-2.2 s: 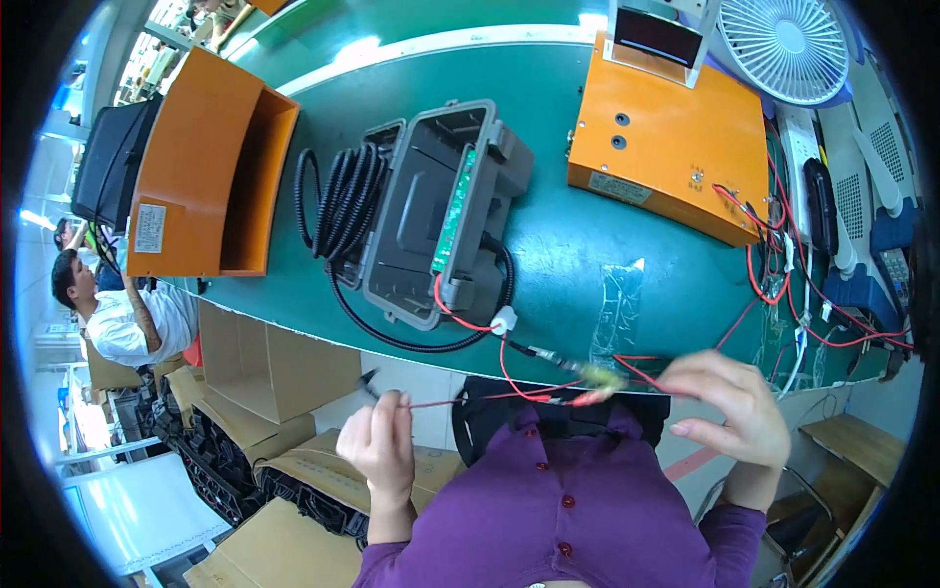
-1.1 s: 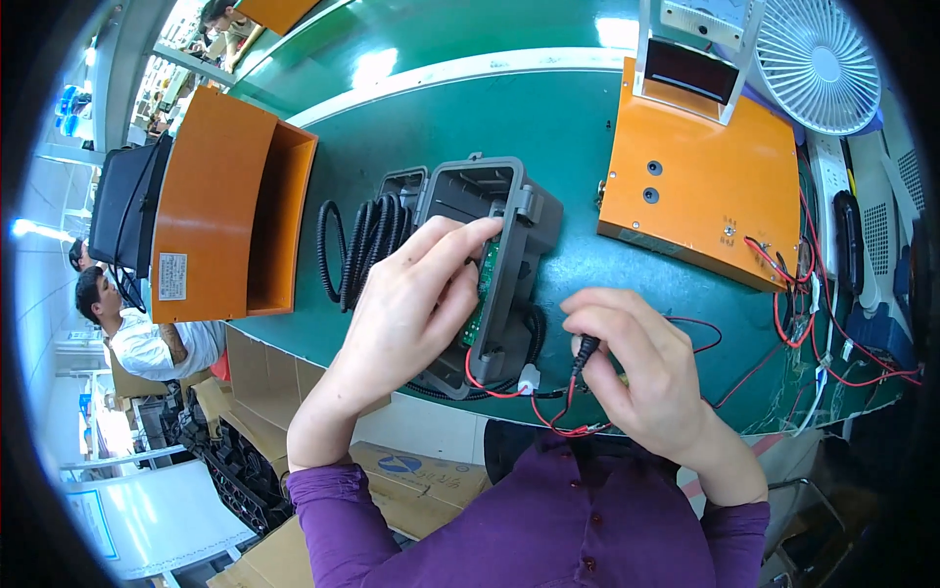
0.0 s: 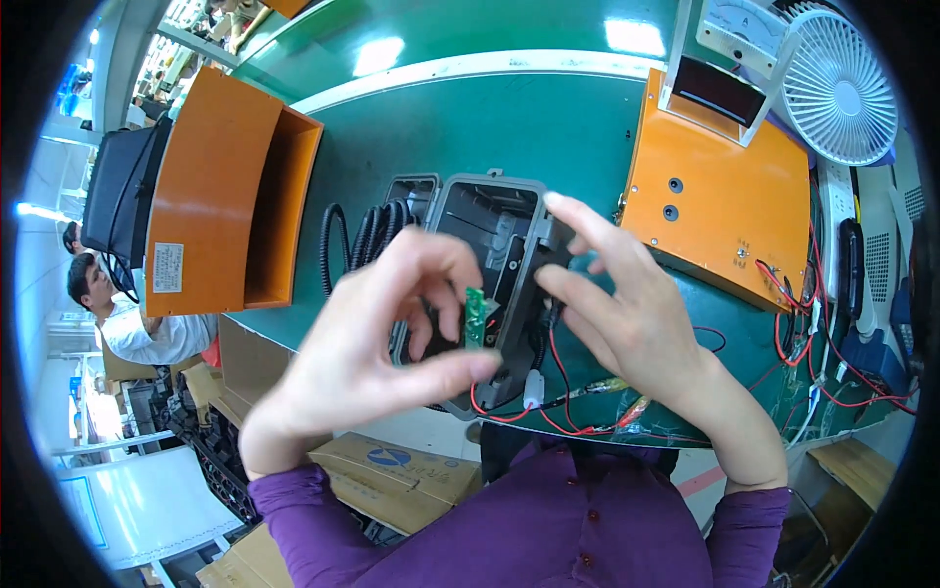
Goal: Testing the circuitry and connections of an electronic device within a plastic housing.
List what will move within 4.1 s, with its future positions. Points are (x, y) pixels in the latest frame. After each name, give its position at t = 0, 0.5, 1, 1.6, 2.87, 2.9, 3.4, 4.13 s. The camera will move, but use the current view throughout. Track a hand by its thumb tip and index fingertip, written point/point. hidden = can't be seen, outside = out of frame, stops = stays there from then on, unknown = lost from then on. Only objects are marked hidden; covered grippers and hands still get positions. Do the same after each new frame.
narrow green circuit board: (476, 323) (422, 365) (429, 376) (454, 397) (464, 381) (472, 372) (501, 315) (489, 352)
black barrel plug with test lead: (554, 309) (532, 374) (498, 380) (527, 395) (516, 383) (522, 374) (543, 338) (538, 349)
left hand: (478, 351)/(468, 285) (434, 377)/(362, 331) (453, 391)/(404, 345) (462, 396)/(453, 369) (478, 392)/(468, 348) (482, 390)/(476, 337) (509, 328)/(524, 286) (496, 362)/(521, 311)
right hand: (580, 304)/(555, 276) (536, 401)/(518, 372) (501, 381)/(490, 357) (503, 408)/(525, 395) (519, 394)/(523, 377) (525, 390)/(528, 371) (782, 281)/(782, 261) (795, 267)/(799, 267)

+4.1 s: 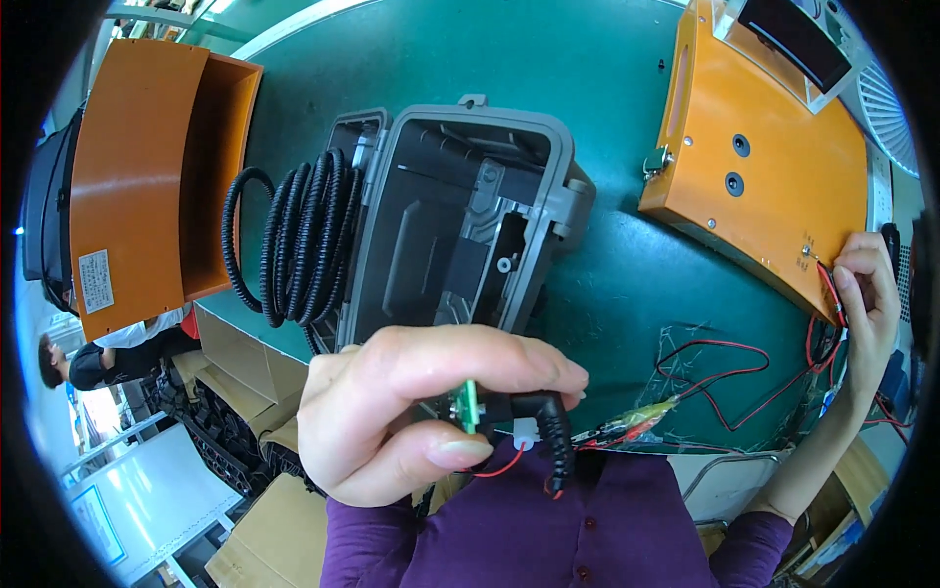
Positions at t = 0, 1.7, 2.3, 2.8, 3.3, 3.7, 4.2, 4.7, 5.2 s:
gray hinged plastic housing: (463, 243) (463, 243) (463, 243) (463, 243) (427, 238) (422, 472) outside outside outside
narrow green circuit board: (468, 406) (384, 437) (376, 441) (368, 409) (404, 338) (391, 489) (420, 481) (462, 464) (511, 457)
black barrel plug with test lead: (546, 415) (430, 459) (372, 502) (365, 455) (434, 369) (410, 502) (416, 504) (441, 475) (471, 457)
left hand: (479, 436)/(519, 343) (306, 481)/(332, 421) (258, 500)/(262, 436) (261, 413)/(283, 336) (342, 335)/(382, 247) (304, 481)/(328, 405) (336, 442)/(350, 430) (388, 415)/(417, 419) (452, 398)/(507, 436)
right hand: (840, 271)/(843, 272) (753, 402)/(761, 337) (461, 533)/(417, 521) (634, 433)/(648, 360) (476, 277)/(503, 255) (377, 404)/(439, 375) (316, 505)/(409, 468) (329, 517)/(452, 534) (393, 524)/(541, 512)

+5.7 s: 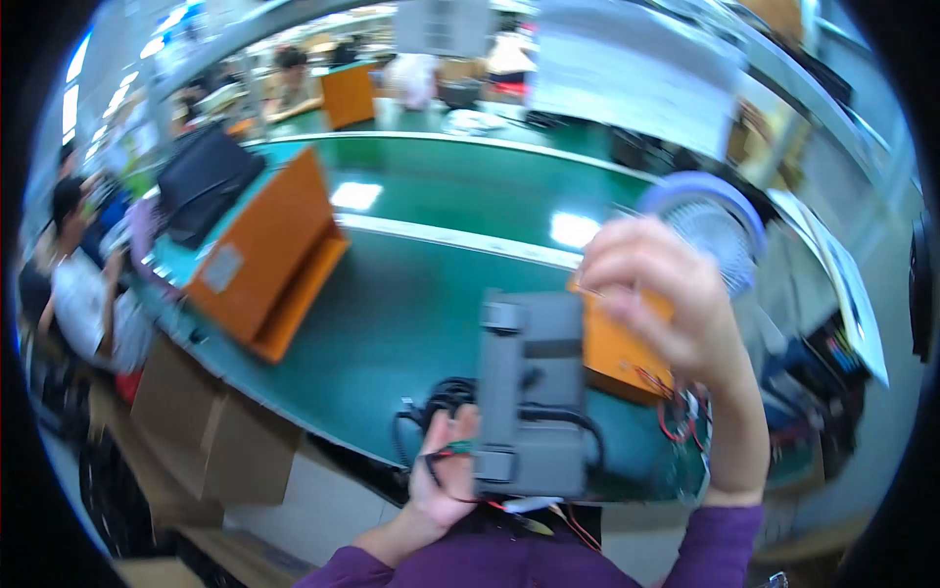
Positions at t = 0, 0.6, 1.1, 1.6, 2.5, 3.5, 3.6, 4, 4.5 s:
gray hinged plastic housing: (529, 394) (575, 397) (568, 398) (568, 396) (569, 394) (457, 344) (436, 340) stops
narrow green circuit board: (461, 447) (492, 439) (492, 438) (493, 438) (494, 437) (459, 399) (471, 374) (509, 367) (498, 358)
black barrel plug with test lead: (430, 462) (455, 457) (455, 461) (455, 462) (455, 462) (452, 429) (478, 376) (537, 358) (545, 377)
yellow alligator clip: (555, 512) (555, 512) (555, 512) (555, 512) (555, 512) (555, 512) (555, 512) (577, 437) (574, 440)
left hand: (432, 418)/(460, 408) (453, 409)/(491, 401) (452, 410)/(489, 405) unknown
right hand: (597, 303)/(604, 286) (661, 399)/(665, 379) (663, 400)/(669, 375) (669, 399)/(675, 372) (676, 380)/(679, 377) (518, 418)/(522, 360) (528, 389)/(525, 345) (561, 449)/(570, 419) (556, 432)/(553, 430)

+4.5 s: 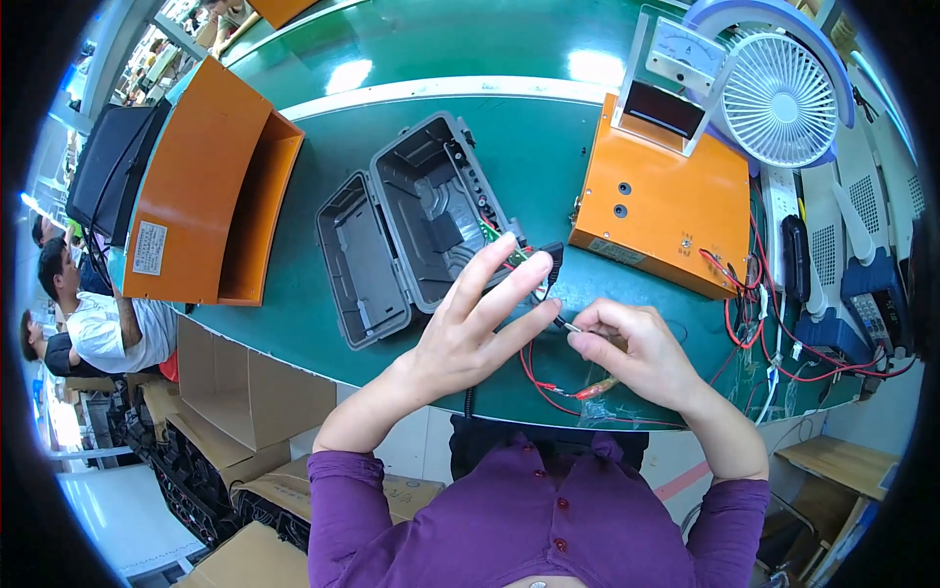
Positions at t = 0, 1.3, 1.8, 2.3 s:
black coiled cable: (470, 404) (470, 404) (470, 404) (496, 339)
red alligator clip: (595, 390) (544, 382) hidden hidden
left hand: (524, 321)/(549, 305) (541, 391)/(546, 376) (492, 453)/(484, 435) (502, 398)/(493, 367)
right hand: (576, 343)/(573, 337) (577, 393)/(576, 374) (879, 378)/(890, 343) unknown

